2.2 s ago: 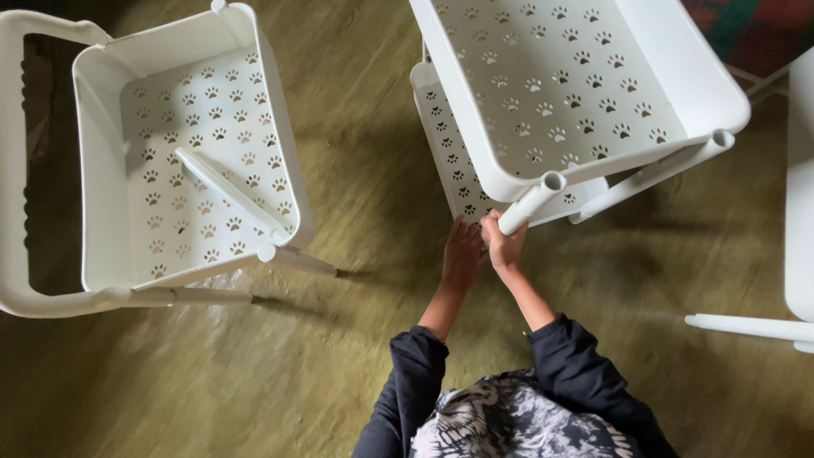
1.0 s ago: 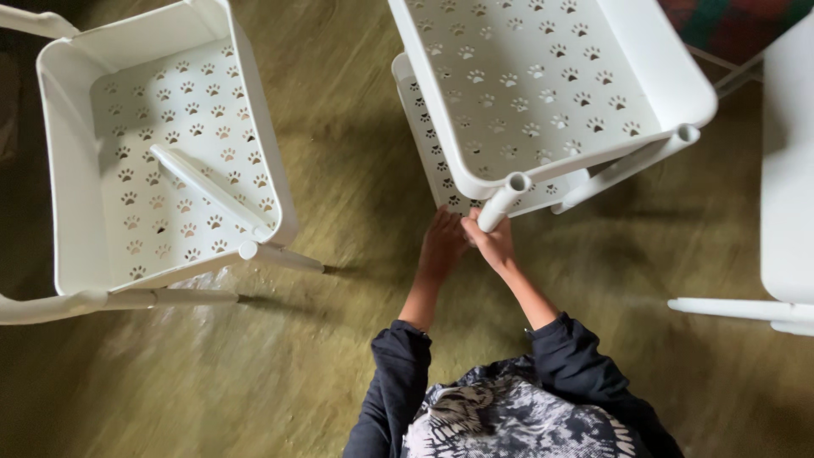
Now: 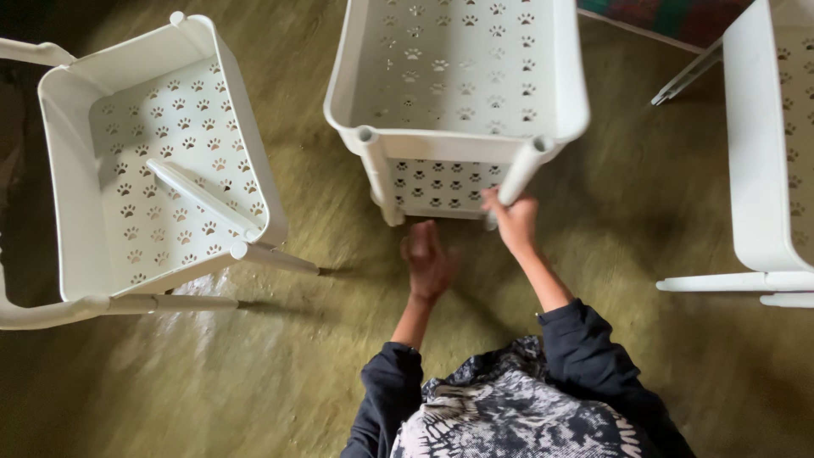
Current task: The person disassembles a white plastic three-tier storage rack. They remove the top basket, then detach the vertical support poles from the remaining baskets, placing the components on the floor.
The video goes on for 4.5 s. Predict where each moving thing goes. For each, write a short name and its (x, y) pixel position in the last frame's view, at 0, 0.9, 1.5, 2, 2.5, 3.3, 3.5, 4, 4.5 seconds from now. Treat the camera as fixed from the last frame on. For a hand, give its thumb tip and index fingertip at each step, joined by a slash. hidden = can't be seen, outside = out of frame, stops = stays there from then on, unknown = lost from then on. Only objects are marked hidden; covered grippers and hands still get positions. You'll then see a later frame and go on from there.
white paw-print basket with poles: (460, 51) (439, 74) (442, 82) (445, 84) (463, 79) (467, 90) (469, 84) (466, 67) (439, 77)
white paw-print basket with wheels: (443, 178) (426, 196) (419, 202) (419, 204) (441, 209) (472, 186) (474, 182) (456, 180) (414, 179)
left hand: (457, 247)/(429, 223) (470, 242)/(462, 227) (462, 246)/(468, 219) (455, 245)/(465, 232) (411, 235)/(398, 210) (431, 254)/(431, 225) (446, 249)/(440, 215) (430, 229)/(409, 200) (439, 216)/(408, 194)
right hand: (488, 195)/(492, 197) (469, 218)/(478, 232) (478, 242)/(474, 214) (486, 195)/(485, 182) (457, 204)/(454, 208) (514, 190)/(523, 176) (520, 188)/(520, 172) (507, 196)/(509, 189) (473, 215)/(478, 214)

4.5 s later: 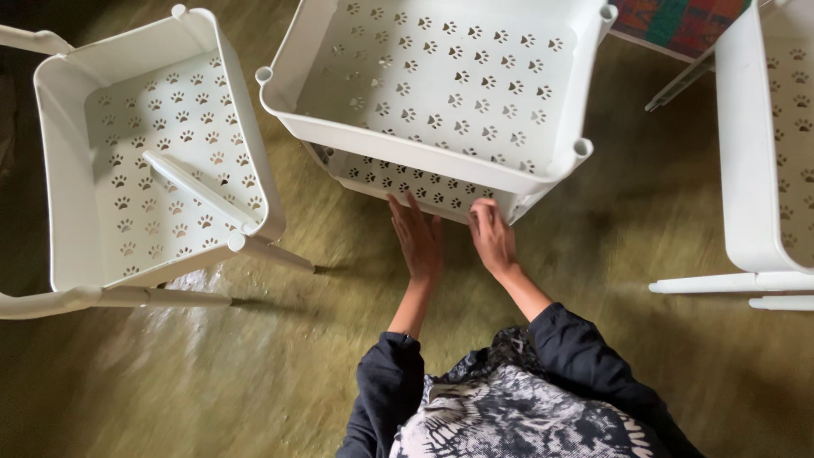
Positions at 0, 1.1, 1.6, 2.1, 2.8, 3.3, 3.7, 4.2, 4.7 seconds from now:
white paw-print basket with poles: (439, 76) (465, 75) (478, 80) (489, 82) (492, 80) (492, 81) (486, 79) (484, 75) (491, 79)
white support pole: (598, 32) (619, 71) (591, 148) (591, 152) (598, 142) (597, 142) (590, 153) stops
left hand: (437, 215)/(406, 193) (476, 212)/(431, 191) (445, 229)/(439, 202) (469, 244)/(462, 228) (472, 246)/(464, 223) (467, 250)/(462, 236) (459, 240)/(457, 226) (457, 243)/(452, 229) (468, 247)/(453, 231)
right hand: (471, 215)/(477, 214) (507, 209)/(510, 203) (462, 227)/(466, 221) (463, 218)/(470, 230) (466, 216)/(469, 228) (469, 210)/(474, 224) (459, 218)/(465, 231) (457, 216)/(464, 231) (460, 218)/(472, 233)

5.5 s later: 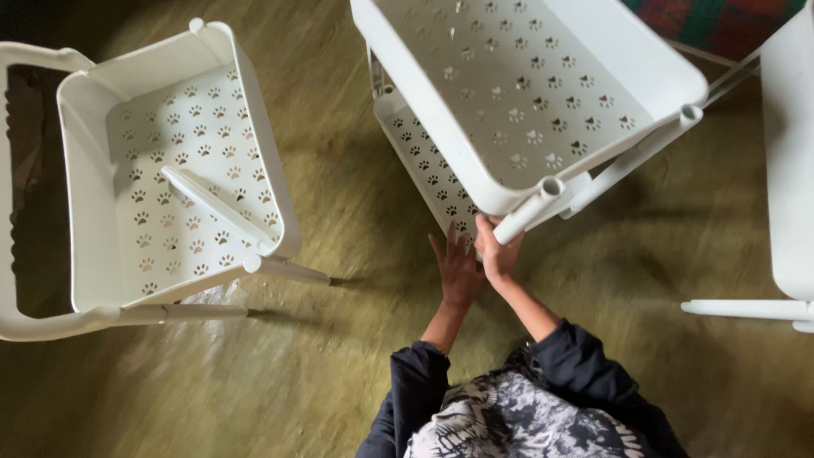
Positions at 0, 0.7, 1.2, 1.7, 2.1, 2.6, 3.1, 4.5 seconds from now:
white paw-print basket with poles: (528, 83) (513, 92) (500, 86) (475, 67) (469, 72) (468, 88) (476, 92) (481, 76)
white paw-print basket with wheels: (435, 172) (435, 172) (438, 181) (485, 187) (467, 196) (402, 107) stops
white support pole: (630, 163) (621, 164) (612, 164) (560, 166) (527, 200) (523, 226) (531, 225) (565, 184)
left hand: (489, 260)/(474, 238) (485, 259)/(476, 237) (490, 257)/(465, 230) (447, 231)/(398, 205) (477, 245)/(424, 241) (507, 246)/(500, 226) (508, 251)/(501, 239) (514, 253)/(496, 238)
right hand: (482, 217)/(487, 235) (478, 228)/(489, 249) (512, 248)/(519, 227) (539, 177)/(549, 161) (502, 207)/(506, 206) (497, 223)/(504, 231) (505, 224)/(513, 232) (540, 194)/(544, 209)

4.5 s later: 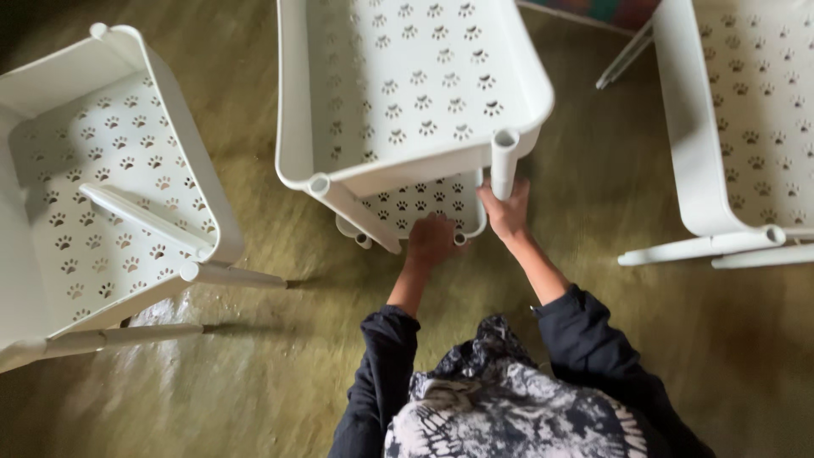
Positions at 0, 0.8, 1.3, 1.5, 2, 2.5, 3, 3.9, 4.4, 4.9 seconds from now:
white paw-print basket with poles: (410, 76) (508, 58) (513, 70) (506, 72) (492, 72) (469, 85) (458, 83) (472, 85) (461, 73) (445, 93)
white support pole: (504, 176) (591, 166) (588, 195) (580, 201) (548, 208) (519, 214) (488, 221) (489, 223) (481, 241) (504, 222)
left hand: (467, 245)/(448, 233) (405, 223)/(381, 205) (372, 197)/(332, 171) (362, 185)/(320, 160) (462, 176)/(439, 142) (544, 194)/(519, 197) (519, 164)/(491, 181) (519, 162)/(490, 186) (476, 138)/(458, 155) (433, 122)/(420, 156)
right hand: (482, 187)/(488, 202) (538, 183)/(555, 197) (552, 202)/(569, 217) (550, 206)/(565, 221) (531, 207)/(535, 226) (494, 220)/(497, 216) (465, 221)/(469, 220) (467, 222)/(470, 225) (459, 233)/(467, 239) (479, 220)/(490, 232)

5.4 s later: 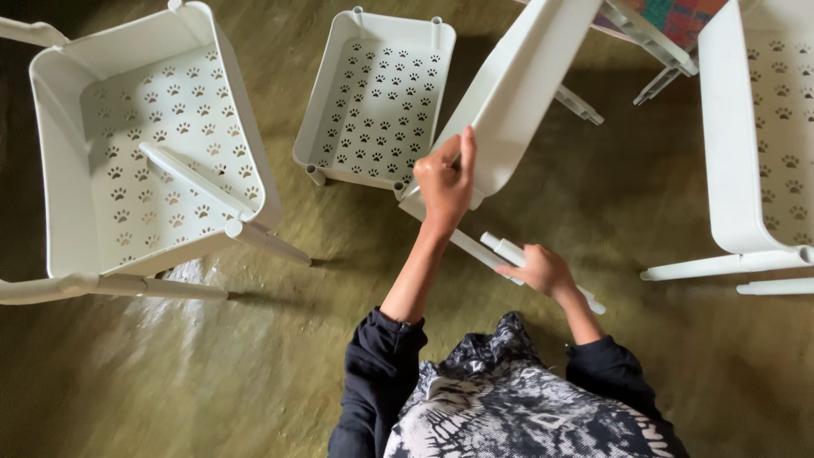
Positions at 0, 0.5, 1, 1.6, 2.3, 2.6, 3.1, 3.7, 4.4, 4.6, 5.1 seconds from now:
white paw-print basket with poles: (509, 95) (503, 93) (505, 92) (489, 96) (468, 104) (468, 104) (468, 104) (468, 104) (468, 104) (468, 104) (476, 90)
white support pole: (543, 274) (564, 270) (584, 262) (573, 238) (434, 135) (393, 125) (373, 125) (387, 131) (381, 135) stops
left hand: (468, 130)/(459, 161) (470, 145)/(471, 174) (474, 142)/(475, 172) (478, 145)/(462, 157) (442, 207)/(415, 183) (396, 193)/(377, 172) (374, 173)/(361, 156) (389, 172)/(370, 144) (398, 155)/(385, 144) (413, 112)/(410, 113) (513, 166)/(480, 99)
right hand: (498, 271)/(515, 268) (524, 261)/(538, 254) (545, 251)/(558, 237) (547, 225)/(569, 204) (456, 122)/(444, 109) (408, 105)/(399, 103) (484, 170)/(503, 146) (532, 219)/(544, 202) (503, 247)/(508, 232) (508, 240)/(518, 238) (488, 223)/(483, 224)

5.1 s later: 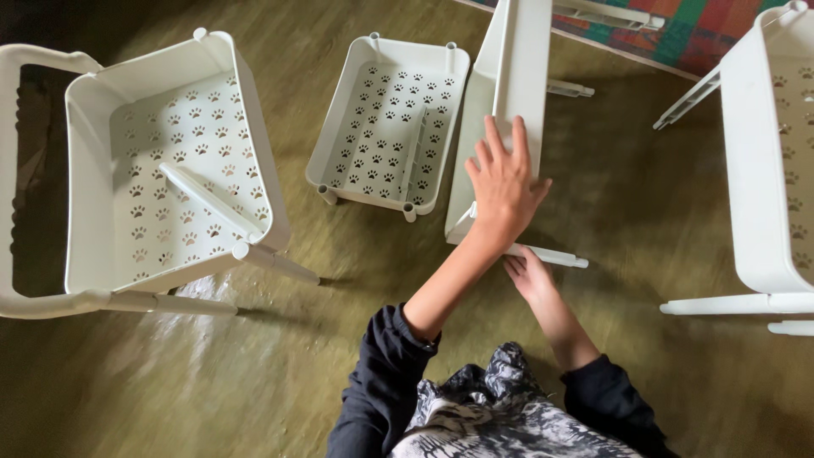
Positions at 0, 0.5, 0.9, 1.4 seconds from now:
white paw-print basket with poles: (509, 108) (507, 106) (515, 117) (552, 149)
left hand: (545, 183)/(512, 116) (529, 169)/(501, 104) (472, 156)/(452, 110) (476, 198)/(468, 173)
right hand: (516, 240)/(511, 241) (539, 233)/(549, 229) (586, 225)/(611, 216) (635, 209)/(642, 228)

